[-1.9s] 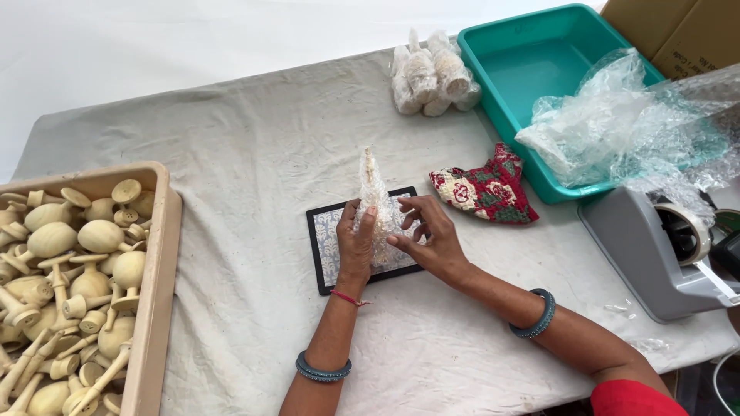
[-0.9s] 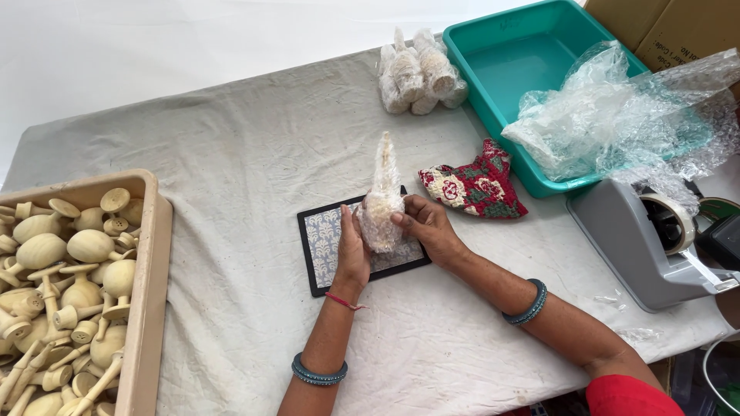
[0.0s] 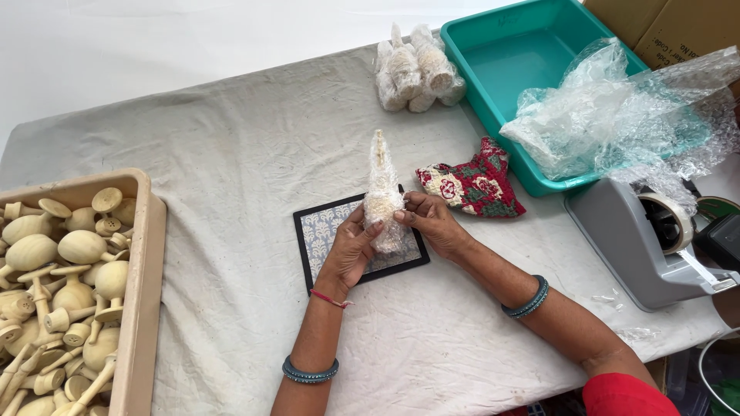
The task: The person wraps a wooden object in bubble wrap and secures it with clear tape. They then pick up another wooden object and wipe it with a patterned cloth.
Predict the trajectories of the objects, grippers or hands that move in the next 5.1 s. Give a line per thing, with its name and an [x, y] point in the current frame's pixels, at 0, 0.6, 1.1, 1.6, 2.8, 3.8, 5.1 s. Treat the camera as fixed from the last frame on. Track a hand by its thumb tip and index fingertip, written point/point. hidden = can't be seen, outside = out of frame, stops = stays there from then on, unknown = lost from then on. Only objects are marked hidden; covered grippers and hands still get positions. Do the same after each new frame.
bubble-wrapped wooden piece: [383, 199] [376, 194] [374, 190] [360, 185] [355, 187] [360, 188] [365, 191]
strip of clear tape: hidden hidden hidden hidden [711, 272] [667, 306] [382, 210]
left hand: [381, 223]/[375, 196] [372, 218]/[375, 198] [369, 215]/[369, 202] [351, 210]/[354, 192] [343, 210]/[347, 197] [347, 209]/[349, 198] [344, 207]/[359, 199]
right hand: [399, 217]/[395, 210] [391, 213]/[386, 201] [392, 213]/[396, 204] [654, 247]/[651, 241] [737, 288]/[726, 297] [654, 293]/[653, 292] [383, 213]/[397, 205]

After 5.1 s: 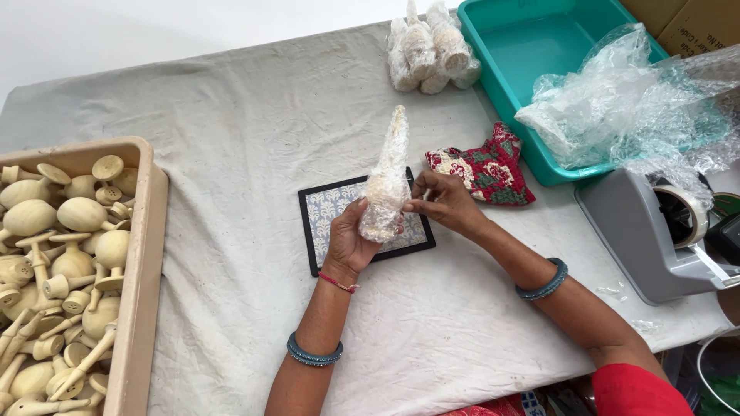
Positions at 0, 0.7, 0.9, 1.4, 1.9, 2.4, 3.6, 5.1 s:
bubble-wrapped wooden piece: [386, 183] [382, 172] [382, 171] [381, 184] [366, 186] [352, 184] [354, 186] [361, 180]
strip of clear tape: hidden hidden hidden hidden hidden [739, 279] outside [378, 200]
left hand: [364, 199]/[379, 190] [387, 201]/[368, 174] [392, 203]/[372, 179] [393, 207]/[376, 182] [370, 202]/[358, 186] [359, 199]/[344, 187] [359, 198]/[345, 187] [371, 195]/[362, 184]
right hand: [405, 207]/[418, 199] [386, 214]/[402, 170] [393, 211]/[404, 169] [399, 217]/[403, 168] [538, 267]/[535, 252] outside outside [380, 207]/[395, 200]

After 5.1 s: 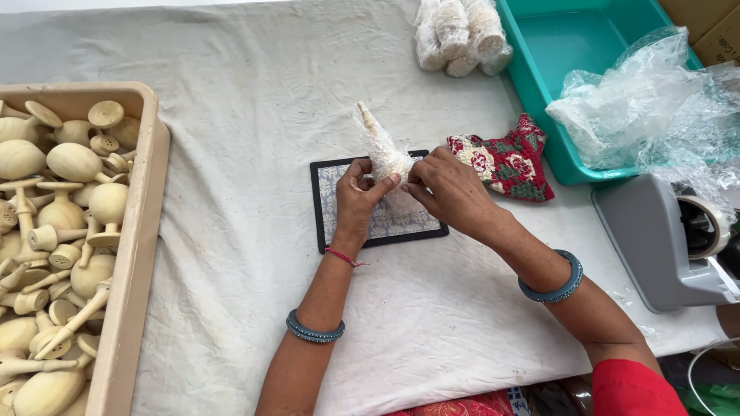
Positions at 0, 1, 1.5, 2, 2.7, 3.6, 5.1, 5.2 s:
bubble-wrapped wooden piece: [387, 159] [381, 154] [387, 151] [383, 154] [410, 138] [391, 150] [414, 26] [400, 31]
left hand: [396, 177]/[385, 164] [380, 168]/[374, 152] [354, 153]/[364, 154] [404, 167]/[388, 155] [358, 155]/[367, 136] [385, 161]/[378, 143] [392, 215]/[397, 208] [390, 214]/[395, 208]
right hand: [404, 190]/[420, 185] [425, 165]/[435, 145] [410, 188]/[407, 158] [402, 201]/[409, 157] [437, 160]/[413, 157] [405, 193]/[409, 162] [409, 57]/[434, 43] [392, 58]/[419, 46]

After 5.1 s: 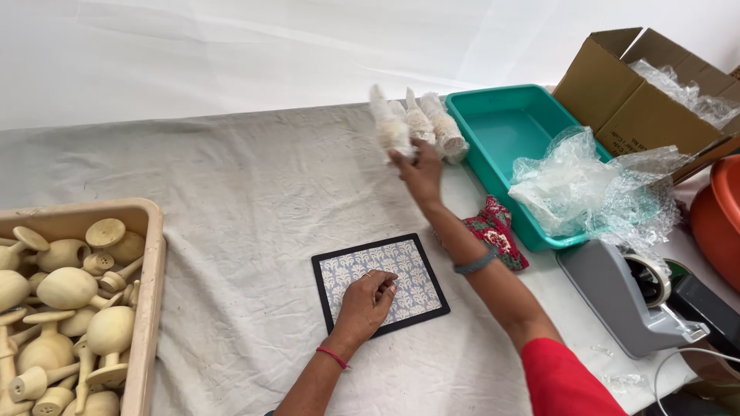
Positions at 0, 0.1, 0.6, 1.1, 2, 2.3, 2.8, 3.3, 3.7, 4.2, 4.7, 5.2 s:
bubble-wrapped wooden piece: [390, 127] [377, 131] [377, 130] [379, 123] [372, 133] stops
left hand: [394, 287]/[396, 280] [393, 287]/[395, 280] [391, 286]/[393, 280] [389, 285]/[392, 279] [389, 286]/[392, 280] [389, 287]/[392, 280] [387, 286]/[390, 280] [388, 283]/[391, 277] [388, 287]/[391, 278] [354, 329]/[346, 302] outside outside
right hand: [391, 151]/[407, 139] [375, 152]/[394, 141] [369, 152]/[392, 141] [379, 148]/[381, 138] [371, 161]/[383, 142] [369, 159]/[380, 144] [380, 160]/[373, 149] [379, 191]/[373, 168] [416, 262]/[412, 249] [426, 260]/[426, 218] [402, 273]/[395, 247] [403, 267]/[399, 245]

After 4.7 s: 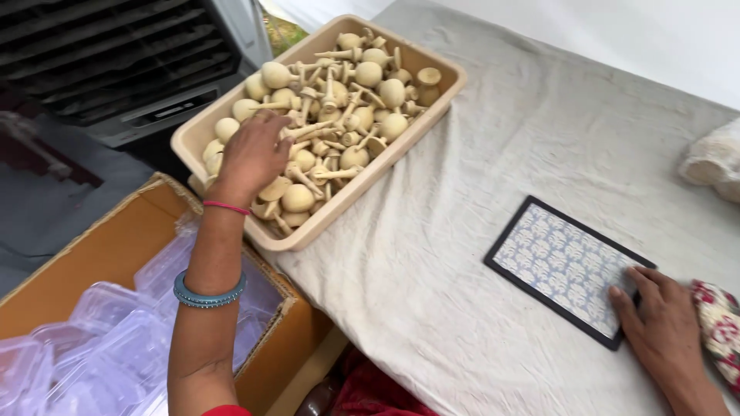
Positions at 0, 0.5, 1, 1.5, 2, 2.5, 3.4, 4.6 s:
wooden goblet: [271, 185] [275, 154] [503, 195] [599, 264] [609, 278] [604, 279] [594, 279] [637, 258]
red floral cloth: [720, 324] [720, 324] outside outside [620, 280] [609, 249] [621, 307] [638, 281]
left hand: [293, 140]/[290, 122] [276, 168]/[258, 139] [509, 219]/[506, 206] [599, 272]/[612, 263] [599, 282]/[607, 263] [600, 283]/[608, 268] [586, 281]/[599, 268] [611, 280]/[620, 232]
right hand: [614, 292]/[632, 270] [620, 293]/[638, 276] [738, 300]/outside outside [623, 241]/[622, 247] [599, 262]/[605, 243] [624, 249]/[608, 243] [602, 259]/[667, 236]

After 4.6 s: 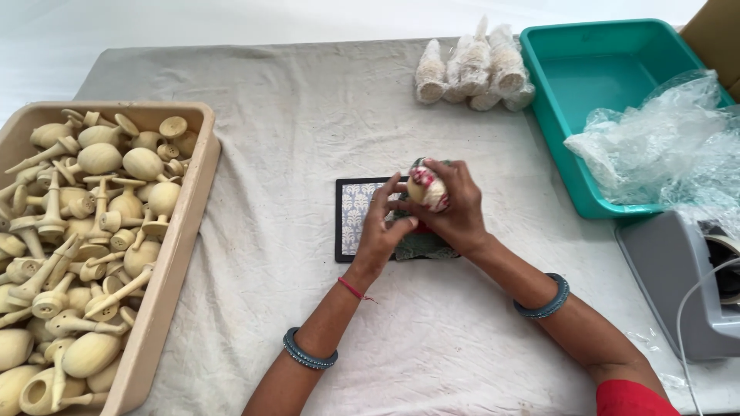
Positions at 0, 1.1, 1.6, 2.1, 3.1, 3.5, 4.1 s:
wooden goblet: [421, 190] [395, 198] [394, 189] [395, 220] [394, 202] [369, 193] [377, 195]
red floral cloth: [428, 210] [431, 222] [430, 216] [402, 213] [434, 215] [431, 230] [412, 231]
left hand: [418, 217]/[401, 176] [397, 201]/[405, 177] [406, 204]/[396, 170] [372, 200]/[397, 190] [368, 188]/[392, 174] [360, 184]/[366, 172] [375, 188]/[376, 172]
right hand: [404, 205]/[425, 161] [398, 224]/[404, 197] [407, 214]/[412, 187] [397, 221]/[393, 195] [432, 186]/[430, 174] [428, 198]/[422, 182] [412, 224]/[401, 211]

